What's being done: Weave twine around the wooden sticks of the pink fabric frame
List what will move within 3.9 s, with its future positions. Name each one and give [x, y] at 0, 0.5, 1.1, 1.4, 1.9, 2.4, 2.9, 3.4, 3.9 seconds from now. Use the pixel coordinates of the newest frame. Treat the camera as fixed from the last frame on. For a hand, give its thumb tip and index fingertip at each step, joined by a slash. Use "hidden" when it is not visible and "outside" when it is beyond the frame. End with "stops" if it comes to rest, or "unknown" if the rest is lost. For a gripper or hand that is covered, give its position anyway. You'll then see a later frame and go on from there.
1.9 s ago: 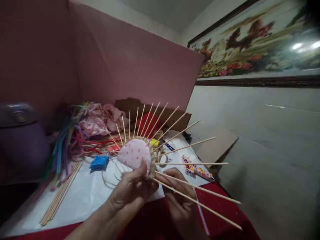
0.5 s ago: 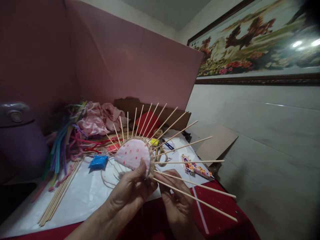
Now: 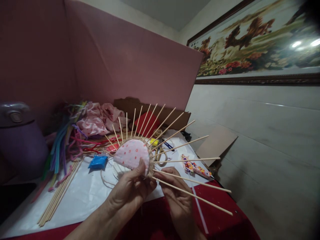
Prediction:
left hand: [148, 162]/[149, 163] [148, 162]/[149, 163] [147, 162]/[150, 163] [148, 162]/[149, 163] [147, 162]/[150, 164] [147, 163]/[151, 164] [146, 162]/[149, 164] [145, 158]/[156, 167] [146, 160]/[151, 162]
right hand: [164, 185]/[157, 176] [162, 185]/[157, 175] [163, 185]/[161, 178] [171, 185]/[175, 176] [170, 184]/[173, 174] [171, 180]/[175, 170] [172, 183]/[177, 168] [171, 188]/[176, 173] [171, 183]/[175, 167]

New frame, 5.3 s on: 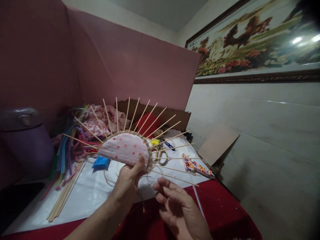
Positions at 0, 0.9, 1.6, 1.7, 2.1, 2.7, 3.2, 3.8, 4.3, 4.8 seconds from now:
pink fabric frame with wooden sticks: [126, 148] [114, 144] [115, 146] [115, 146] [105, 143] [118, 129] [127, 125] [129, 120] [133, 122] [144, 136]
left hand: [146, 156]/[147, 157] [136, 151]/[138, 152] [137, 151]/[138, 154] [137, 151]/[138, 155] [132, 148]/[131, 147] [139, 136]/[142, 141] [142, 130]/[145, 137] [141, 121]/[142, 128] [146, 125]/[147, 133] [159, 139]/[162, 149]
right hand: [165, 187]/[161, 180] [195, 169]/[191, 172] [195, 160]/[192, 151] [196, 159]/[195, 151] [163, 181]/[162, 186] [143, 153]/[144, 157] [150, 150]/[151, 153] [152, 151]/[149, 154] [153, 153]/[154, 162] [159, 146]/[157, 148]

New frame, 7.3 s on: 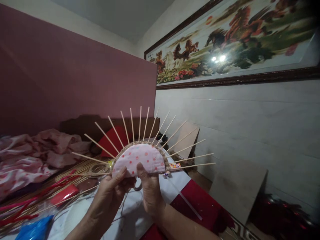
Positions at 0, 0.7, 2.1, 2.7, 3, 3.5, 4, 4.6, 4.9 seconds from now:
pink fabric frame with wooden sticks: [139, 159] [139, 160] [122, 153] [113, 157] [122, 161] [132, 154] [128, 158] [122, 159] [121, 153]
left hand: [129, 168]/[131, 167] [129, 168]/[132, 165] [103, 153]/[106, 153] [102, 153]/[104, 159] [117, 157]/[121, 165] [120, 162]/[116, 173] [114, 157]/[114, 161] [114, 155]/[121, 166] [109, 155]/[114, 156]
right hand: [140, 163]/[143, 151] [136, 167]/[137, 155] [132, 186]/[131, 196] [130, 180]/[131, 169] [141, 167]/[138, 159] [144, 166]/[146, 155] [139, 169]/[144, 157] [142, 166]/[140, 159] [134, 189]/[119, 188]

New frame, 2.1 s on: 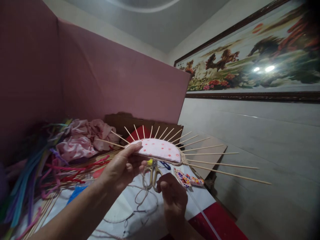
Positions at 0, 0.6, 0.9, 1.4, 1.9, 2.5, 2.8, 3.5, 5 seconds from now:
pink fabric frame with wooden sticks: [157, 149] [148, 150] [155, 156] [163, 153] [163, 155] [156, 154] [157, 149] [160, 146] [171, 165]
left hand: [142, 145]/[143, 146] [141, 144]/[141, 150] [154, 151]/[154, 159] [156, 157]/[151, 165] [156, 150]/[153, 154] [155, 149]/[156, 160] [148, 148]/[150, 150] [148, 152]/[150, 151] [161, 172]/[164, 163]
right hand: [163, 181]/[159, 190] [161, 176]/[165, 165] [170, 167]/[168, 159] [174, 167]/[176, 157] [170, 168]/[174, 158] [172, 166]/[172, 159] [164, 185]/[154, 179] [157, 175]/[152, 174] unknown

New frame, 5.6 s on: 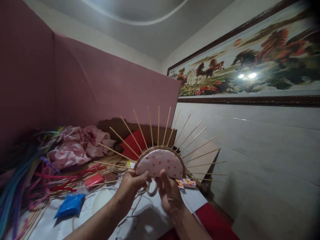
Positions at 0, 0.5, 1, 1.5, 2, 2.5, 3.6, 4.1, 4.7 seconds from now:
pink fabric frame with wooden sticks: [160, 163] [164, 164] [165, 165] [166, 166] [166, 166] [167, 166] [176, 166] stops
loose length of twine: [133, 211] [133, 211] [133, 211] [133, 211] [133, 211] [133, 211] [133, 211] [133, 211] [142, 211]
left hand: [151, 172]/[153, 175] [158, 176]/[162, 178] [157, 173]/[159, 181] [156, 172]/[159, 182] [154, 172]/[158, 183] [154, 172]/[158, 183] [149, 186]/[152, 173] [141, 195]/[140, 194] [149, 228]/[152, 235]
right hand: [161, 168]/[159, 167] [168, 162]/[163, 163] [166, 164]/[164, 163] [168, 164]/[166, 165] [168, 165]/[166, 166] [168, 164]/[166, 165] [174, 164]/[177, 159] stops

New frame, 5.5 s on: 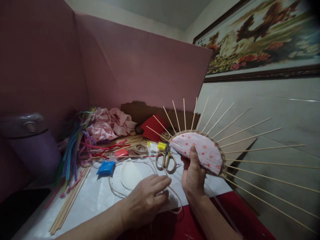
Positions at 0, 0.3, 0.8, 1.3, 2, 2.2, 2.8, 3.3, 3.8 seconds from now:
loose length of twine: [164, 191] [158, 187] [146, 184] [147, 182] [151, 183] [151, 183] [148, 181] [148, 181] hidden
small coil of twine: [139, 149] [139, 149] [139, 149] [138, 144] [142, 148] [142, 148] [143, 146] [130, 124] hidden
left hand: [168, 200]/[171, 201] [159, 184]/[164, 180] [127, 157]/[127, 159] [126, 144]/[126, 146] [141, 165]/[143, 169] [141, 167]/[142, 172] [141, 150]/[144, 152] [127, 125]/[130, 120] unknown

